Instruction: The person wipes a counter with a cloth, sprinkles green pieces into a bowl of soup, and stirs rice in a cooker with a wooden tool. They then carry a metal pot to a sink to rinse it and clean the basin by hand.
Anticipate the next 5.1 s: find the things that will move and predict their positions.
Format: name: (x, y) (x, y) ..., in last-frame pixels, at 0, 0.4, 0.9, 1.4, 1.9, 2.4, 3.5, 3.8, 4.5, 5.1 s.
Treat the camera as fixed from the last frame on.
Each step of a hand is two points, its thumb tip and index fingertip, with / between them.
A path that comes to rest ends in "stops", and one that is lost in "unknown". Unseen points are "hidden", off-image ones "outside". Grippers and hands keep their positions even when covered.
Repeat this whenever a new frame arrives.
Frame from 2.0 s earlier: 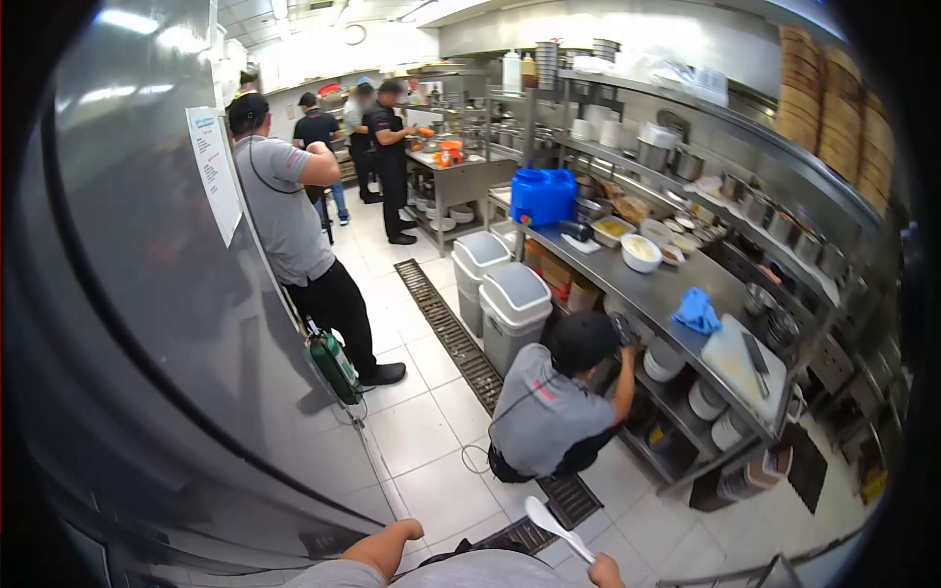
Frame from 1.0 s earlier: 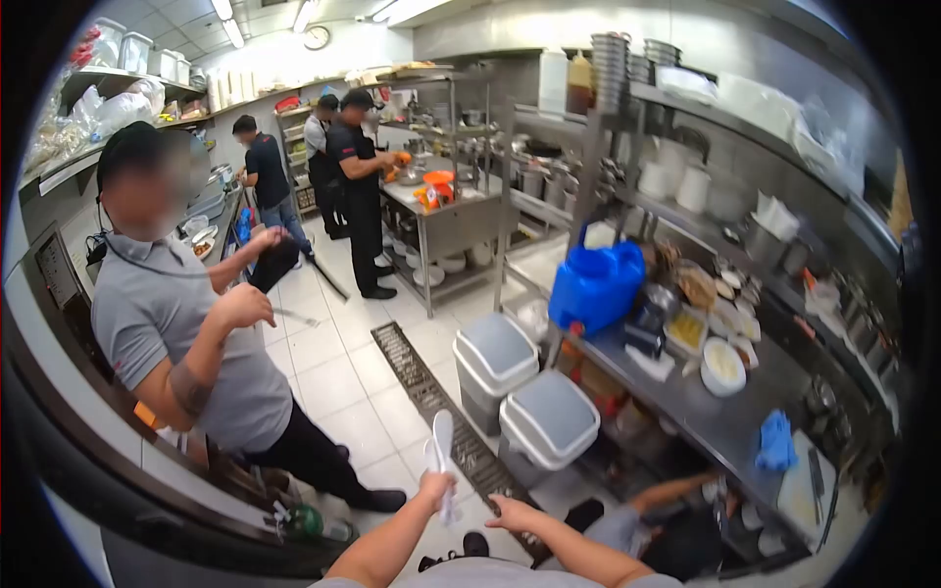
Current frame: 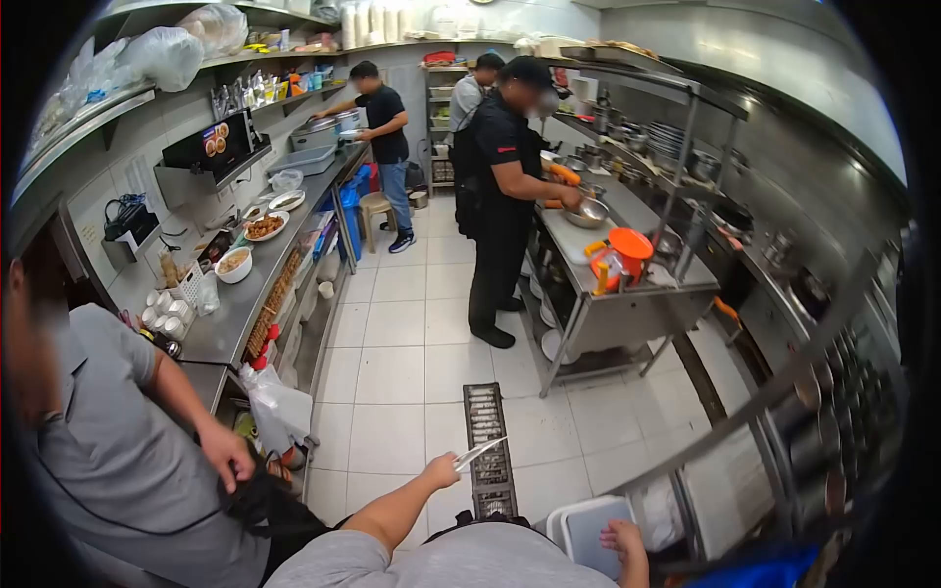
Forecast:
white plastic rice paddles: (478, 451) (378, 453) (445, 308) (432, 376) (405, 322) (350, 321) (317, 183) (324, 173) (339, 195) (353, 172)
small steel bowl: (661, 153) (661, 153) (661, 153) (661, 153) (661, 153) (448, 136) (345, 199) (337, 177) (347, 184) (363, 173)
left hand: (456, 475)/(455, 463) (381, 480)/(373, 481) (443, 326)/(433, 322) (441, 394)/(432, 397) (413, 339)/(405, 341) (353, 339)/(349, 342) (313, 187)/(317, 189) (318, 173)/(322, 178) (336, 191)/(343, 189) (349, 171)/(355, 169)
right hand: (610, 524)/(607, 525) (594, 257)/(592, 256) (624, 132)/(629, 119) (663, 112)/(667, 111) (617, 93)/(625, 90) (457, 133)/(467, 129) (347, 202)/(349, 202) (334, 187)/(334, 188) (338, 194)/(338, 196) (355, 184)/(354, 185)

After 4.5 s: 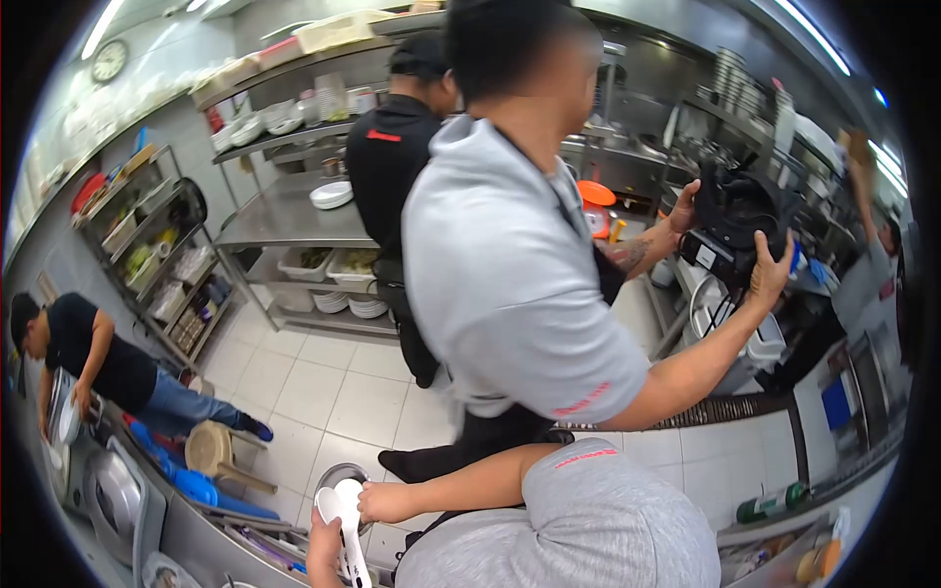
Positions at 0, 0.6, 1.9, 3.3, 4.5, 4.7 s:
white plastic rice paddles: (344, 517) (350, 471) (370, 424) (292, 455) (151, 554) (138, 563)
small steel bowl: (343, 491) (349, 450) (368, 389) (271, 446) (130, 544) (117, 552)
left hand: (338, 520)/(318, 504) (361, 472)/(332, 457) (364, 409)/(374, 406) (264, 463)/(263, 466) unknown
right hand: (376, 518)/(378, 518) (388, 468)/(391, 469) (426, 359)/(427, 362) (299, 407)/(300, 409) unknown

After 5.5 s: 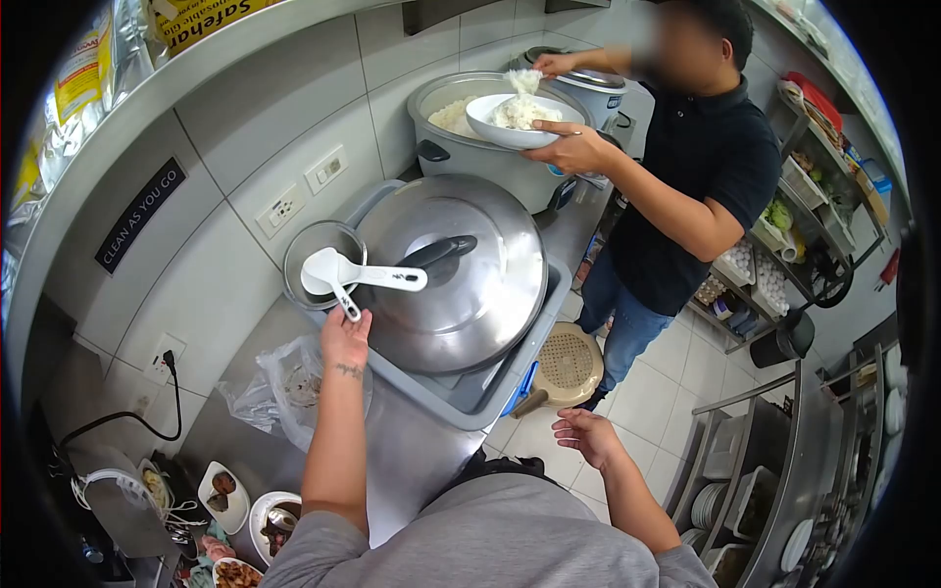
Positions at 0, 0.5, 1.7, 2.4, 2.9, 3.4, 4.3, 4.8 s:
white plastic rice paddles: (348, 275) (361, 297) hidden (341, 298) stops
white plate of fried pork: (235, 575) (235, 575) (235, 575) (235, 575) (235, 575) (235, 575) (235, 575) outside
left hand: (336, 306)/(345, 303) (429, 357)/(401, 339) (635, 435)/(628, 430) outside outside outside outside outside
right hand: (571, 417)/(561, 414) (625, 449)/(617, 449) outside outside outside outside (231, 587)/(228, 576) (320, 570)/(315, 571)

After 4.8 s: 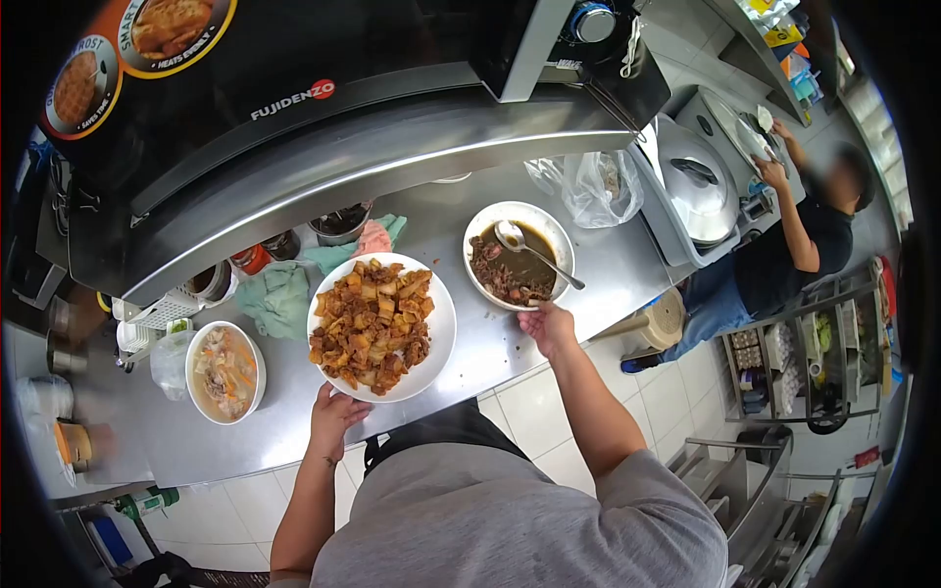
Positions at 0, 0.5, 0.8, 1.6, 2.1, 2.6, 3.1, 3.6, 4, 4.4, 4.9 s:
white plate of fried pork: (381, 326) (381, 328) (351, 382) (322, 403) (320, 388) (320, 388) (334, 378) (339, 377) (338, 404) (353, 454) (339, 450)
white bowl of dark stew with spoon: (518, 256) (516, 188) stops
pink and teal cloths: (365, 241) (365, 241) (365, 241) (346, 266) (225, 467) (190, 420) stops
gray-green cloth: (275, 300) (275, 300) (275, 300) (275, 300) (259, 296) (276, 255) (563, 339) (449, 370) (603, 264) (448, 237) (402, 351)
left hand: (348, 397)/(342, 379) (376, 395)/(362, 374) (359, 451)/(345, 430) (338, 467)/(330, 445) (185, 488)/(192, 468) (261, 468)/(251, 456) (342, 441)/(336, 417) (346, 445)/(329, 417) (364, 480)/(336, 455) (392, 528)/(357, 505) (383, 524)/(348, 503)
right hand: (542, 301)/(529, 303) (560, 232)/(545, 239) (458, 258)/(451, 256) (337, 291)/(341, 278) (237, 348)/(219, 332) (243, 297)/(239, 280) (563, 335)/(584, 319) (422, 411)/(411, 379) (584, 251)/(604, 238) (420, 245)/(427, 214) (429, 349)/(412, 332)

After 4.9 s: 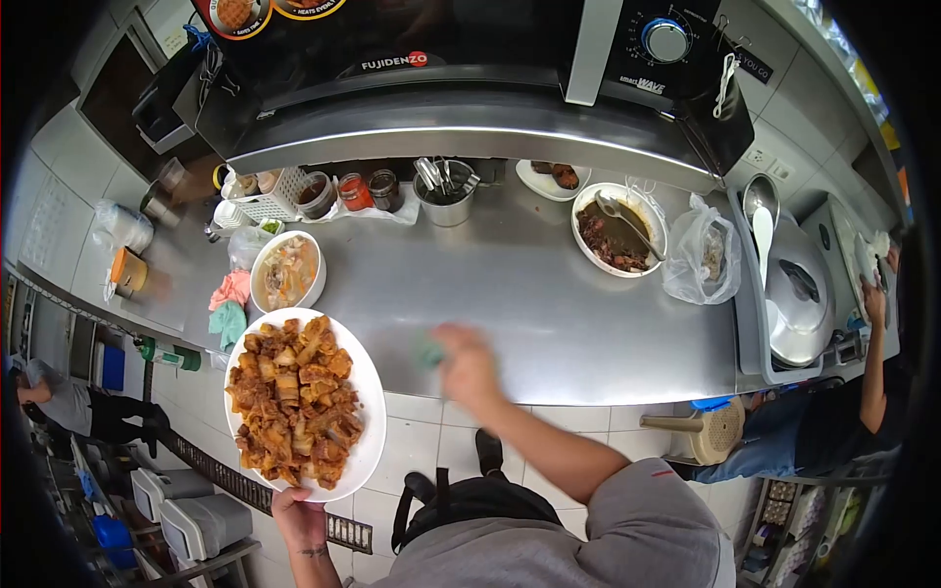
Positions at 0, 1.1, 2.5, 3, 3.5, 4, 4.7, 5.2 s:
white plate of fried pork: (304, 404) (310, 403) (482, 286) (465, 275) stops
pink and teal cloths: (229, 306) (229, 306) (229, 306) (229, 306) (221, 312) (337, 294) (335, 266) (335, 266)
gray-green cloth: (434, 353) (393, 237) (620, 406) (439, 412) (289, 361) (323, 385) (313, 371) (313, 371)
clear plastic bag with green scraps: (247, 245) (247, 245) (247, 245) (247, 245) (247, 245) (247, 245) (170, 294) (166, 341)
small square white dish: (271, 226) (271, 226) (271, 226) (271, 226) (271, 226) (271, 226) (271, 226) (252, 244)
left hand: (304, 492)/(291, 456) (331, 482)/(310, 458) (435, 364)/(434, 341) (273, 445)/(275, 425) (201, 324)/(190, 307) (227, 290)/(236, 269) (122, 302)/(123, 291) (127, 346)/(118, 326)
right hand: (448, 360)/(437, 334) (380, 229)/(373, 218) (606, 413)/(622, 378) (413, 435)/(409, 399) (272, 381)/(260, 353) (311, 410)/(297, 383) (212, 249)/(214, 233) (231, 261)/(238, 241)

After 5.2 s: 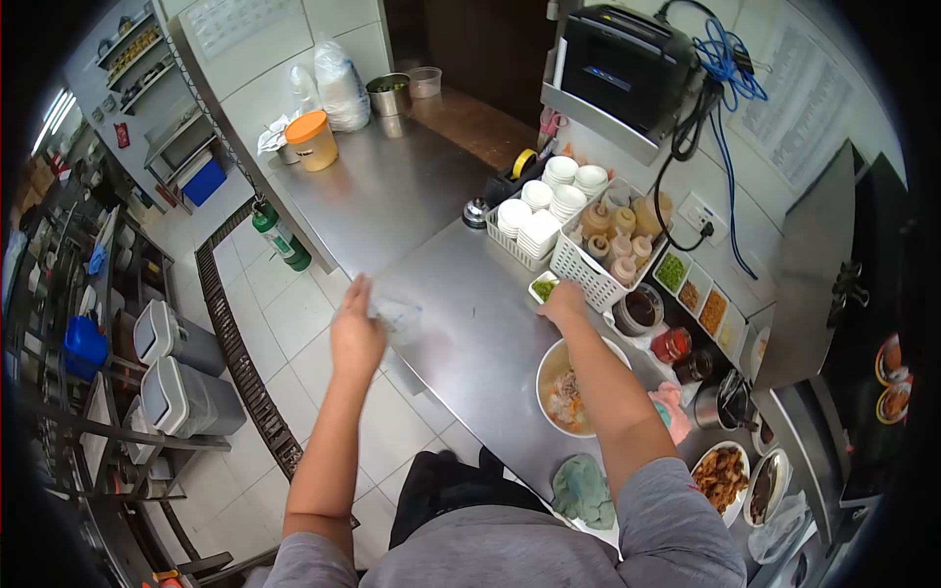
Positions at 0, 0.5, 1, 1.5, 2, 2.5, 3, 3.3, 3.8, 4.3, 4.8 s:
gray-green cloth: (584, 490) (584, 490) (584, 490) (584, 490) (584, 490) (584, 490) (584, 490) (584, 490) (589, 492) (487, 356) (421, 355)
clear plastic bag with green scraps: (394, 319) (449, 273) (441, 250) (426, 244) (446, 234) (411, 237) (369, 274) (397, 292) (400, 308) (327, 377) (331, 392)
small square white dish: (544, 288) (479, 263) (437, 211) (437, 216) (447, 194) (524, 278) (540, 286) stops
left hand: (366, 318)/(367, 279) (462, 274)/(472, 237) (431, 239)/(436, 204) (439, 225)/(435, 198) (428, 226)/(430, 197) (381, 235)/(391, 201) (340, 276)/(359, 236) (370, 291)/(394, 253) (362, 304)/(383, 258) (302, 384)/(309, 346) (318, 390)/(319, 368)
right hand: (541, 309)/(559, 294) (492, 272)/(490, 250) (452, 220)/(441, 195) (447, 228)/(437, 206) (456, 204)/(449, 173) (507, 291)/(533, 273) (472, 309)/(474, 300) (458, 267)/(461, 265) (576, 506)/(598, 481) (460, 351)/(487, 328) (390, 369)/(398, 339)

